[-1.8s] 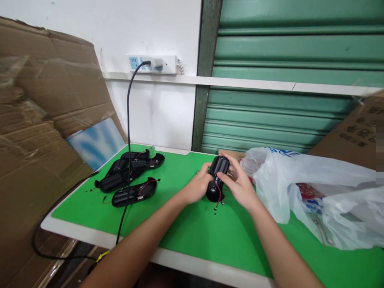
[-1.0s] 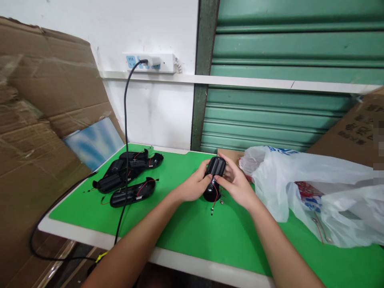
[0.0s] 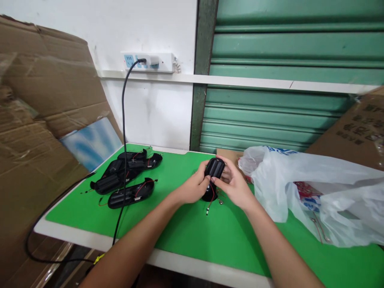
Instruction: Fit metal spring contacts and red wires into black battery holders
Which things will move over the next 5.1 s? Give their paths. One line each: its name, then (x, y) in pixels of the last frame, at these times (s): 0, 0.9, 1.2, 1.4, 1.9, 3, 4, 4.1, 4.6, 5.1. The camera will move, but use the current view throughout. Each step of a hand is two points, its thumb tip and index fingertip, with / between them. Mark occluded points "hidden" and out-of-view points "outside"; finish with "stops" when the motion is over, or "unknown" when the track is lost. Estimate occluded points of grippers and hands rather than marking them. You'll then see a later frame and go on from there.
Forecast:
black battery holder: (212, 178) (213, 177) (211, 177) (212, 177) (213, 178) (196, 165) (204, 172) (205, 174) stops
red wire with spring contact: hidden hidden hidden hidden hidden (215, 182) (222, 166) (221, 167) (210, 177) (211, 175)
left hand: (212, 176)/(215, 162) (213, 175)/(216, 160) (210, 172)/(215, 160) (213, 173)/(216, 159) (218, 175)/(214, 160) (195, 158)/(199, 163) (204, 168)/(215, 171) (205, 170)/(212, 169) (200, 168)/(207, 162) (200, 167)/(206, 163)
right hand: (212, 178)/(216, 158) (216, 174)/(218, 154) (215, 173)/(218, 154) (215, 174)/(217, 154) (214, 172)/(216, 157) (219, 182)/(218, 185) (222, 165)/(222, 167) (220, 167)/(220, 169) (212, 177)/(210, 177) (213, 176)/(211, 174)

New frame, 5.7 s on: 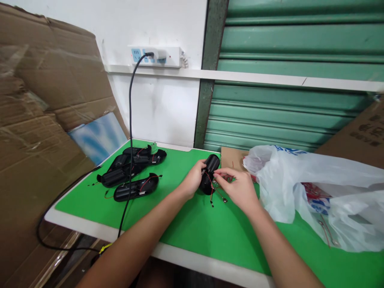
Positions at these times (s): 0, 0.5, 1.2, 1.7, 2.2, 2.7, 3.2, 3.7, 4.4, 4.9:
right hand: (217, 175)/(214, 174) (217, 175)/(214, 174) (218, 174)/(216, 174) (217, 174)/(215, 175) (216, 174)/(214, 176) (218, 176)/(215, 177) (217, 176)/(214, 177) (218, 174)/(214, 173) (220, 179)/(220, 156) (216, 180)/(217, 160)

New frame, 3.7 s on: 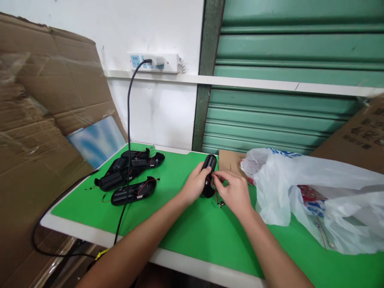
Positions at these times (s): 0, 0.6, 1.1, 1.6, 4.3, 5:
black battery holder: (134, 192) (134, 192) (134, 192) (134, 192) (134, 192) (157, 190)
left hand: (210, 168)/(213, 167) (218, 180)/(219, 168) (216, 181)/(216, 170) (214, 180)/(215, 170) unknown
right hand: (215, 177)/(211, 176) (218, 182)/(217, 159) (214, 183)/(215, 162) (212, 182)/(215, 163) (215, 193)/(218, 197) (217, 194)/(216, 196)

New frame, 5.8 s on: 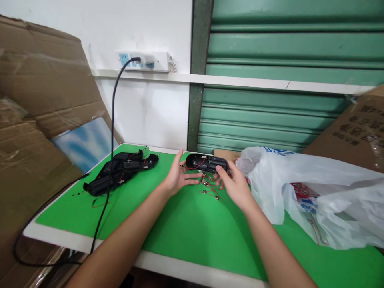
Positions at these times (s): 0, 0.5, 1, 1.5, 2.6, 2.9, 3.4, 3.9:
black battery holder: (207, 164) (205, 172) (210, 176) (208, 175) (204, 174) stops
red wire with spring contact: (210, 176) (213, 170) (216, 169) (212, 169) (208, 173) stops
left hand: (184, 150)/(198, 161) (204, 165)/(208, 172) (207, 179)/(212, 172) (206, 175)/(210, 171) (203, 174)/(206, 175) stops
right hand: (216, 167)/(216, 167) (213, 168)/(218, 164) (215, 167)/(221, 168) (213, 169)/(216, 166) (211, 175)/(214, 166) stops

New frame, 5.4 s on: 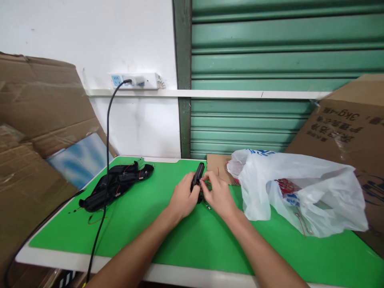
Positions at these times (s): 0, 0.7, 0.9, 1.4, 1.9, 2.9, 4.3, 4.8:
black battery holder: (197, 179) (196, 177) (197, 178) (197, 177) (198, 178) (199, 179) (202, 186) (202, 184)
right hand: (203, 181)/(203, 180) (201, 179)/(199, 179) (201, 180)/(198, 181) (201, 179)/(199, 178) (202, 180)/(199, 179) (202, 181)/(200, 182) (203, 187)/(204, 169) (203, 187)/(203, 169)

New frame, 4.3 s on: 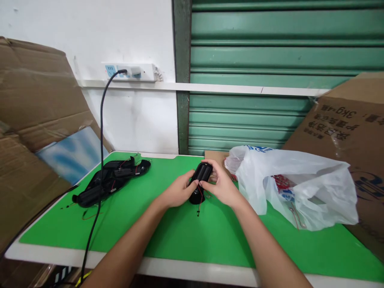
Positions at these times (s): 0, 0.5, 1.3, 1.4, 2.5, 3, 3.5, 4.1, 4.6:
black battery holder: (200, 182) (200, 180) (199, 178) (199, 179) (179, 165) (181, 168) (193, 176) (196, 178) (196, 178)
red wire with spring contact: (205, 202) (205, 202) (205, 202) (205, 202) (204, 192) (206, 177) (203, 171) (199, 174) (198, 175)
left hand: (200, 181)/(200, 182) (199, 181)/(200, 182) (196, 176)/(199, 179) (195, 175)/(200, 178) (175, 161)/(179, 161) (176, 161)/(181, 164) (186, 169)/(192, 173) (190, 175)/(196, 175) (190, 175)/(197, 174)
right hand: (201, 183)/(201, 164) (200, 182)/(201, 165) (200, 180)/(202, 159) (201, 177)/(202, 158) (207, 194)/(207, 192) (206, 178)/(204, 173) (204, 173)/(203, 171) (199, 174)/(201, 176) (199, 174)/(201, 175)

